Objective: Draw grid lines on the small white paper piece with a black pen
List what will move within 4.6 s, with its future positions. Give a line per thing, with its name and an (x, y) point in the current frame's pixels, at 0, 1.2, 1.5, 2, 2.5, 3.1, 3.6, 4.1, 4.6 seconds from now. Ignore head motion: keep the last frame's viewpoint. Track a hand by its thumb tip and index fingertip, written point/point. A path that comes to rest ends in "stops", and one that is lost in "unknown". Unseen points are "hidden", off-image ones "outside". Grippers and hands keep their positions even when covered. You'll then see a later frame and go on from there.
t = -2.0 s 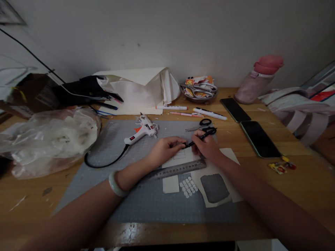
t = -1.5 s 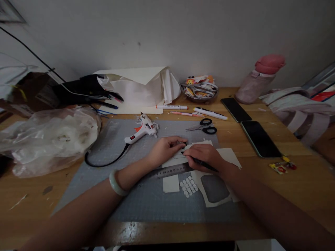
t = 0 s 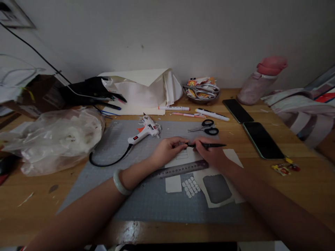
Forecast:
left hand: (186, 146)/(188, 144) (178, 144)/(177, 144) (178, 145)/(178, 145) stops

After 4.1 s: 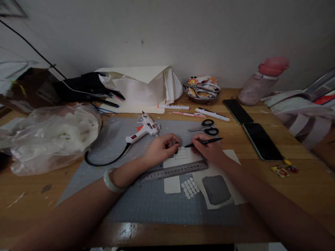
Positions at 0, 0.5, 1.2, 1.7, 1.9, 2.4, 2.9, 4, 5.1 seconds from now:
black pen: (204, 142) (204, 142) (206, 141) (206, 141) (206, 141) (206, 141) (205, 141) (205, 141) (193, 166)
right hand: (192, 142)/(193, 145) (192, 141)/(193, 145) (192, 139)/(194, 143) (191, 138)/(194, 143) (191, 139)/(194, 143) (191, 139)/(194, 143) (192, 139)/(194, 143) (192, 139)/(194, 144) (185, 160)/(182, 163)

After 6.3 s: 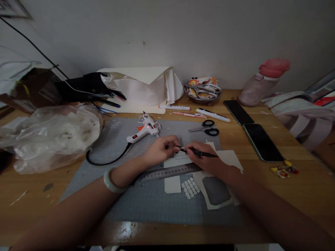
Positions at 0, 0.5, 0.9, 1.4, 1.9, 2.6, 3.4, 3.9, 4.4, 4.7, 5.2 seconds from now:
black pen: (199, 153) (199, 152) (199, 153) (191, 173) (189, 173) (177, 122) (175, 125) (175, 126) (179, 126) stops
left hand: (179, 149)/(176, 151) (179, 149)/(176, 151) (179, 149)/(177, 151) (179, 149)/(176, 151) (179, 149)/(175, 151) (180, 150)/(178, 151) (179, 149)/(178, 150) (179, 149)/(178, 150) (179, 148)/(180, 149) (181, 149)/(183, 148) (180, 149)/(182, 148)
right hand: (188, 151)/(186, 154) (188, 150)/(186, 154) (188, 151)/(186, 155) (180, 164)/(180, 164) (180, 163)/(180, 165) (169, 121)/(177, 129) (167, 129)/(174, 135) (168, 129)/(175, 135) (172, 126)/(175, 132) (173, 123)/(175, 129) (173, 123)/(175, 129)

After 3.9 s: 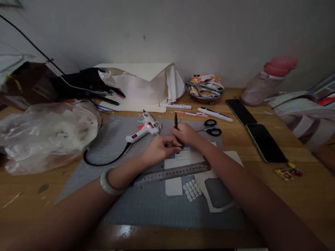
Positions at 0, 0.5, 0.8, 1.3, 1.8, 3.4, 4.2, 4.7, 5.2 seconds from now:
black pen: (176, 125) (180, 126) (181, 124) (181, 124) (181, 124) (179, 125) (177, 124) (178, 124) (184, 124)
right hand: (169, 128)/(176, 135) (173, 126)/(177, 132) (174, 122)/(176, 128) (174, 122)/(176, 129) (174, 123)/(176, 129) (172, 127)/(176, 133) (171, 129)/(176, 135) (172, 128)/(177, 134) (175, 121)/(179, 130)

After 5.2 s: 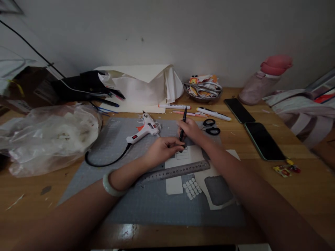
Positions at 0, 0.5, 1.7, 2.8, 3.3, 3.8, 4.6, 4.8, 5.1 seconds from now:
black pen: (183, 124) (211, 142) (204, 144) (196, 166) (187, 174) (183, 175) (208, 145) (208, 143) (206, 146)
right hand: (174, 121)/(179, 130) (198, 138)/(200, 141) (191, 145)/(194, 149) (188, 159)/(187, 162) (184, 163)/(182, 166) (184, 161)/(181, 166) (194, 145)/(197, 149) (192, 143)/(197, 147) (191, 148)/(194, 151)

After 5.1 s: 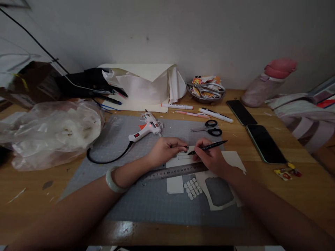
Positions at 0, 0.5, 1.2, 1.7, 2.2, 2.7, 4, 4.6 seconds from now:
black pen: (208, 147) (207, 147) (206, 148) (207, 149) (207, 149) (206, 149) (200, 166) (197, 167)
right hand: (193, 148)/(196, 151) (192, 148)/(196, 152) (192, 149)/(195, 153) (192, 151)/(195, 154) (193, 150)/(195, 154) (193, 150)/(195, 153) (190, 159)/(188, 162) (189, 158)/(187, 163)

